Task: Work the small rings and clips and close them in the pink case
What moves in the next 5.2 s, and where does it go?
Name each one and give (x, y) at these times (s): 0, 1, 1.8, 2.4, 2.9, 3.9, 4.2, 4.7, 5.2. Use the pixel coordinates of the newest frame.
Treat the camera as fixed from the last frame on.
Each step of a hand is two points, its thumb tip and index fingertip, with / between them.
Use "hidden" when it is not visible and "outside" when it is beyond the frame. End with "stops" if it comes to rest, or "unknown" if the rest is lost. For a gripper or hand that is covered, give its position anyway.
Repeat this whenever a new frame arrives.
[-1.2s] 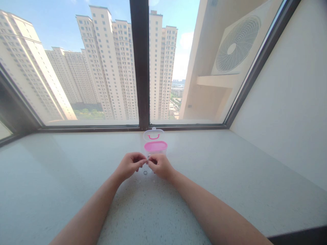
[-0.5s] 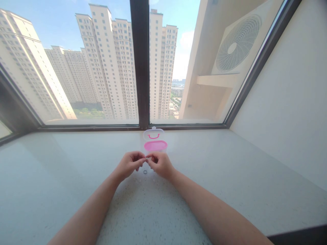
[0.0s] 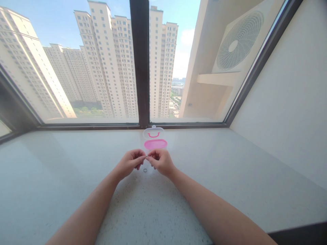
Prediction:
small silver ring clip: (147, 157) (146, 156) (158, 144) (162, 139) (162, 141) (162, 143) stops
small silver ring clip: hidden hidden hidden (133, 160) (133, 160) (133, 160) (133, 160) (133, 160) (138, 154)
left hand: (146, 156)/(145, 159) (146, 155)/(145, 158) (145, 154)/(146, 152) (137, 151)/(136, 150) (136, 151)/(134, 151) (135, 154)/(140, 153) (134, 155)/(136, 156) (133, 151)/(135, 152) (140, 153)/(139, 153)
right hand: (147, 158)/(148, 158) (146, 158)/(147, 159) (158, 145)/(160, 146) (165, 140)/(164, 141) (165, 142)/(164, 144) (146, 163)/(146, 165) (146, 162)/(144, 163) (143, 163)/(142, 161) (150, 168)/(150, 163)

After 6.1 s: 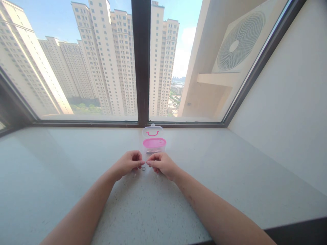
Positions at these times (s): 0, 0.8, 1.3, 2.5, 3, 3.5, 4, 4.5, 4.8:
left hand: (145, 162)/(141, 162) (147, 166)/(148, 168) (147, 166)/(146, 169) (147, 161)/(147, 165) (148, 164)/(150, 166) (149, 164)/(146, 168) (148, 159)/(148, 162) stops
right hand: (147, 163)/(148, 164) (147, 164)/(149, 165) (148, 170)/(148, 172) (147, 167)/(146, 171) (147, 164)/(147, 168) (146, 164)/(149, 166) (147, 161)/(147, 166) (148, 160)/(148, 164) (149, 159)/(148, 163)

